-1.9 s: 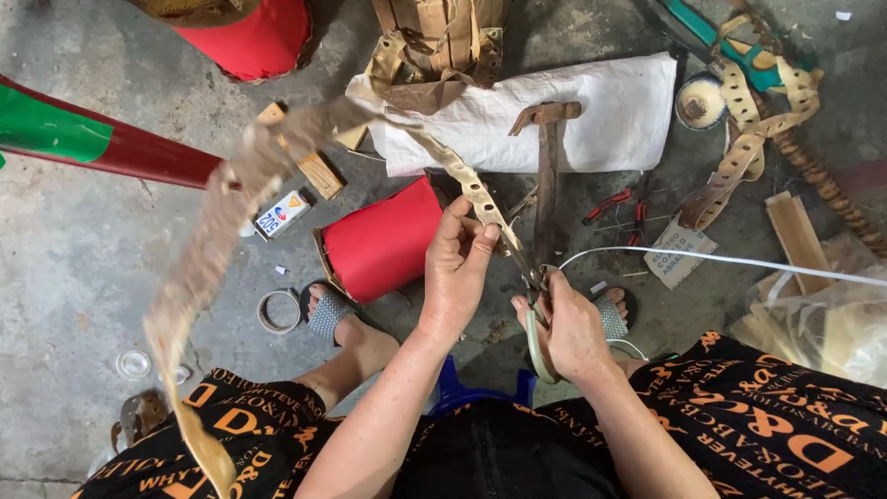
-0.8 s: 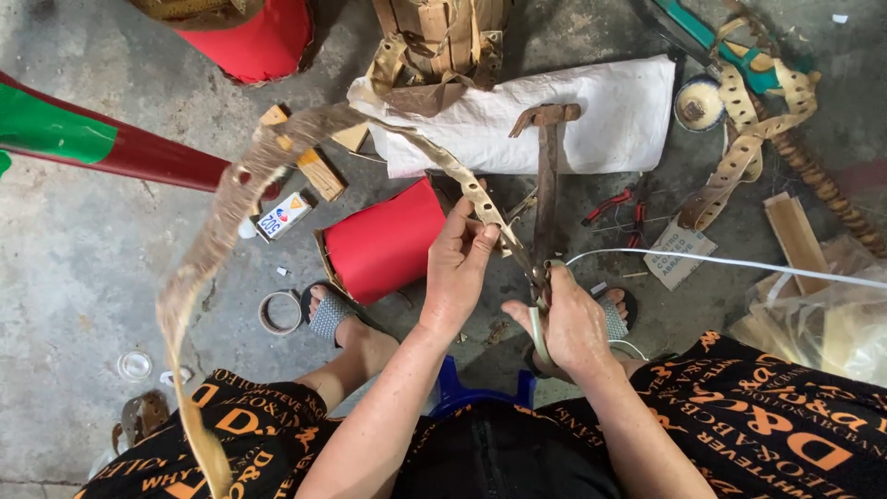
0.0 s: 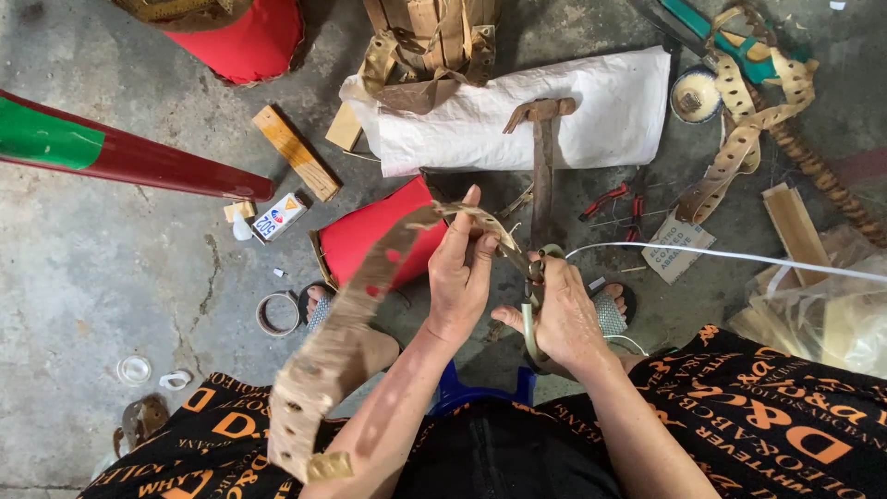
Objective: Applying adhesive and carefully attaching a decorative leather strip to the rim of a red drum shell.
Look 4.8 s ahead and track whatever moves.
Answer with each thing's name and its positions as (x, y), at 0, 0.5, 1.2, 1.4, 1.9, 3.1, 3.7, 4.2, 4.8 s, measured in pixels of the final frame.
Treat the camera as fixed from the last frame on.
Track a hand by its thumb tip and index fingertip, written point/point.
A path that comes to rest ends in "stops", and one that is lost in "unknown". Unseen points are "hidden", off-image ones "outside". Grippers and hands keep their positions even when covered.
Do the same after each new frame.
long perforated leather strip: (395, 243) (412, 280) (384, 176) (389, 178) (385, 165) (409, 89) (397, 125) (378, 81) (371, 68)
scissors with grey-green handles: (534, 288) (517, 309) (479, 289) (480, 288) (476, 288) (473, 284) (458, 281) (474, 281) (464, 262)
left hand: (495, 236)/(474, 192) (507, 242)/(491, 206) (504, 237)/(482, 194) (507, 235)/(484, 191) (505, 237)/(490, 203) (512, 242)/(498, 205) (516, 241)/(503, 205) (508, 236)/(500, 202) (476, 222)/(465, 197)
right hand: (490, 314)/(533, 266) (494, 325)/(507, 284) (509, 290)/(524, 293) (509, 290)/(526, 295) (506, 293)/(513, 293) (516, 281)/(526, 298) (518, 274)/(530, 292) (511, 275)/(523, 293) (516, 271)/(516, 249)

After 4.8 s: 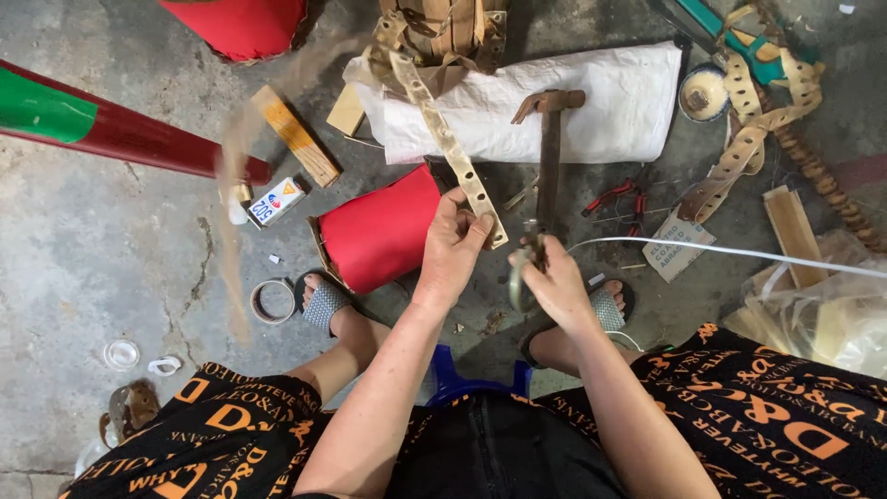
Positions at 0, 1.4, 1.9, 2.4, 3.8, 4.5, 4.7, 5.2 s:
long perforated leather strip: (388, 53) (435, 41) (426, 50) (417, 61) (458, 63) (433, 64) (461, 49) (496, 101)
scissors with grey-green handles: (527, 258) (504, 280) (505, 277) (506, 270) stops
left hand: (486, 217)/(476, 190) (502, 232)/(494, 210) (499, 231)/(490, 209) (500, 230)/(487, 210) (548, 285)/(528, 255) (211, 253)/(209, 243) (225, 255)/(221, 249) (253, 227)/(238, 214)
right hand: (523, 268)/(523, 246) (502, 269)/(513, 256) (499, 272)/(512, 258) (498, 257)/(510, 250) (494, 222)/(507, 191) (474, 230)/(476, 208) (478, 223)/(478, 203) (487, 223)/(478, 199)

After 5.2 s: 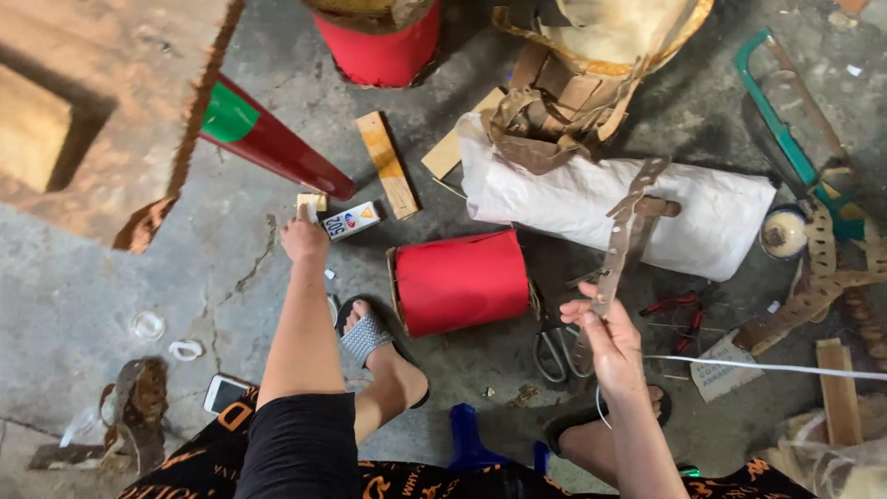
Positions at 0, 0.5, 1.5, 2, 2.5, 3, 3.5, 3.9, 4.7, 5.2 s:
long perforated leather strip: (635, 201) (612, 175) (701, 337) (673, 366) (602, 407) (600, 427) (584, 429) (527, 353) (518, 342) (532, 340)
small white glue bottle: (312, 216) (312, 225) (479, 320) (491, 370) (459, 353) (491, 304) (509, 253) (483, 238) (485, 250) (487, 272)
left hand: (314, 223)/(303, 205) (312, 229)/(302, 221) (484, 309)/(485, 297) (476, 337)/(491, 316) (479, 325)/(471, 329) (521, 297)/(514, 296) (546, 243)/(543, 247) (500, 237)/(493, 243) (494, 253)/(493, 239) (493, 272)/(493, 261)
right hand: (589, 312)/(584, 284) (565, 320)/(558, 302) (573, 396)/(570, 372) (600, 366)/(609, 339) (545, 441)/(541, 429) outside/(624, 458) (585, 465)/(580, 422) (532, 360)/(525, 357) (516, 345)/(516, 334) (539, 342)/(530, 334)

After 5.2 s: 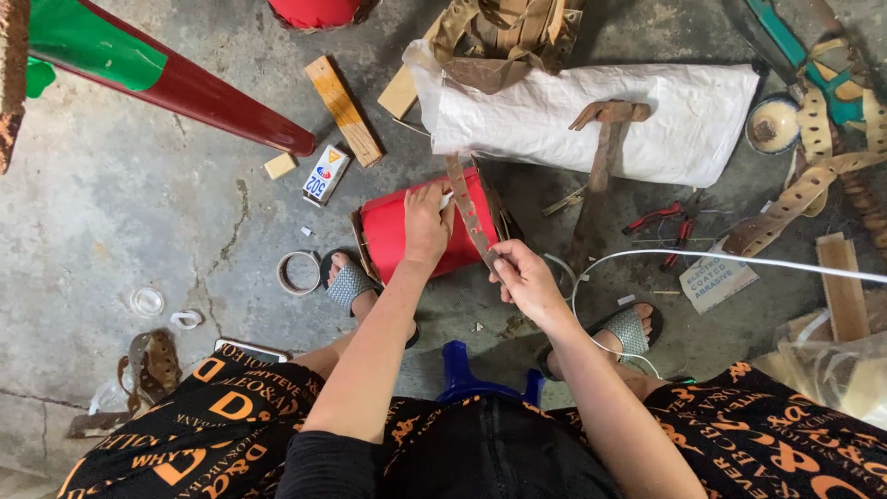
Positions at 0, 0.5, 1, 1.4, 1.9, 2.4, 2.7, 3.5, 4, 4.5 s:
long perforated leather strip: (492, 261) (528, 257) (496, 281) (484, 290) (491, 294) (479, 301) (474, 305) (490, 313) (480, 255) (501, 305)
small white glue bottle: (445, 202) (452, 224) (443, 216) (455, 217) (456, 212) (445, 226) (443, 246) (476, 267) (493, 256) (535, 219)
red drum shell: (427, 226) (438, 237) (437, 240) (443, 249) (442, 247) (442, 255) stops
left hand: (452, 202)/(450, 190) (463, 222)/(464, 210) (453, 213)/(452, 205) (465, 215)/(462, 208) (464, 210)/(466, 196) (454, 221)/(461, 210) (447, 238)/(451, 228) (468, 237)/(483, 229) (475, 242)/(489, 231) (493, 275)/(480, 238)
right hand: (499, 261)/(490, 255) (536, 271)/(529, 264) (500, 292)/(494, 291) (490, 306)/(491, 300) (498, 312)/(496, 308) (481, 317)/(484, 305) (487, 325)/(484, 317) (480, 290)/(499, 254) (505, 267)/(497, 247) (536, 220)/(536, 217)

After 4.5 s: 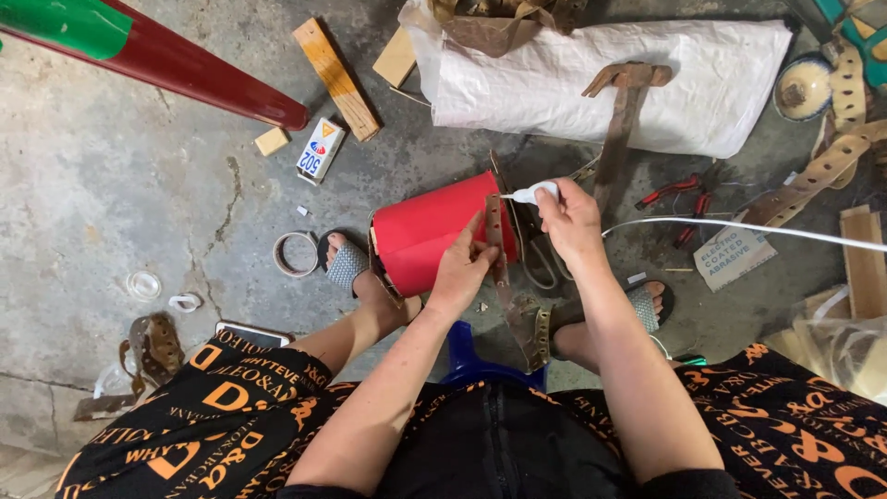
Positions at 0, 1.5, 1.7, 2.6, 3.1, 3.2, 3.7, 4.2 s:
long perforated leather strip: (502, 284) (510, 291) (516, 296) (520, 295) (520, 294) (520, 295) (509, 303) (503, 300)
left hand: (493, 253)/(480, 215) (500, 259)/(484, 224) (508, 269)/(497, 232) (508, 259)/(494, 225) (507, 260)/(495, 226) (507, 259)/(495, 224) (493, 242)/(495, 201) (495, 236)/(487, 197)
right hand: (538, 195)/(538, 192) (522, 192)/(534, 190) (541, 185)/(551, 188) (527, 205)/(513, 193) (509, 218)/(496, 207) (505, 219)/(493, 206) (499, 224)/(493, 205) (507, 234)/(521, 232)

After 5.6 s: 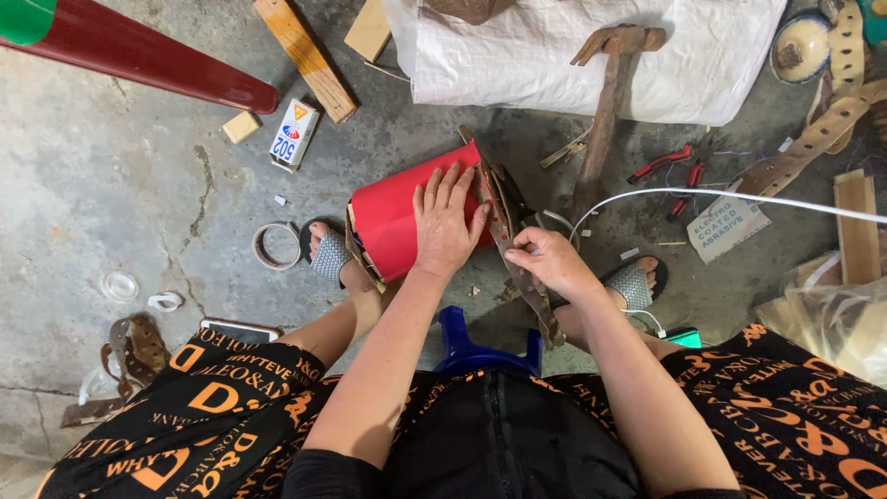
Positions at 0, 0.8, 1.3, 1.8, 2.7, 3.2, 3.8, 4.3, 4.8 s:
long perforated leather strip: (518, 270) (511, 267) (504, 249) (504, 249) stops
small white glue bottle: hidden hidden (518, 228) (518, 228) (565, 206) (534, 190) (532, 202) (515, 199) (519, 199)
red drum shell: (421, 212) (416, 206) (417, 197) stops
left hand: (489, 206)/(472, 168) (485, 199)/(466, 156) (480, 180)/(463, 136) (490, 191)/(472, 142) (488, 210)/(468, 130) stops
right hand: (511, 256)/(513, 252) (494, 250)/(503, 229) (489, 234)/(500, 216) (488, 234)/(500, 217) (581, 182)/(579, 164) (539, 200)/(539, 174) (542, 206)/(529, 194) (527, 201)/(518, 194) (531, 198)/(521, 195)

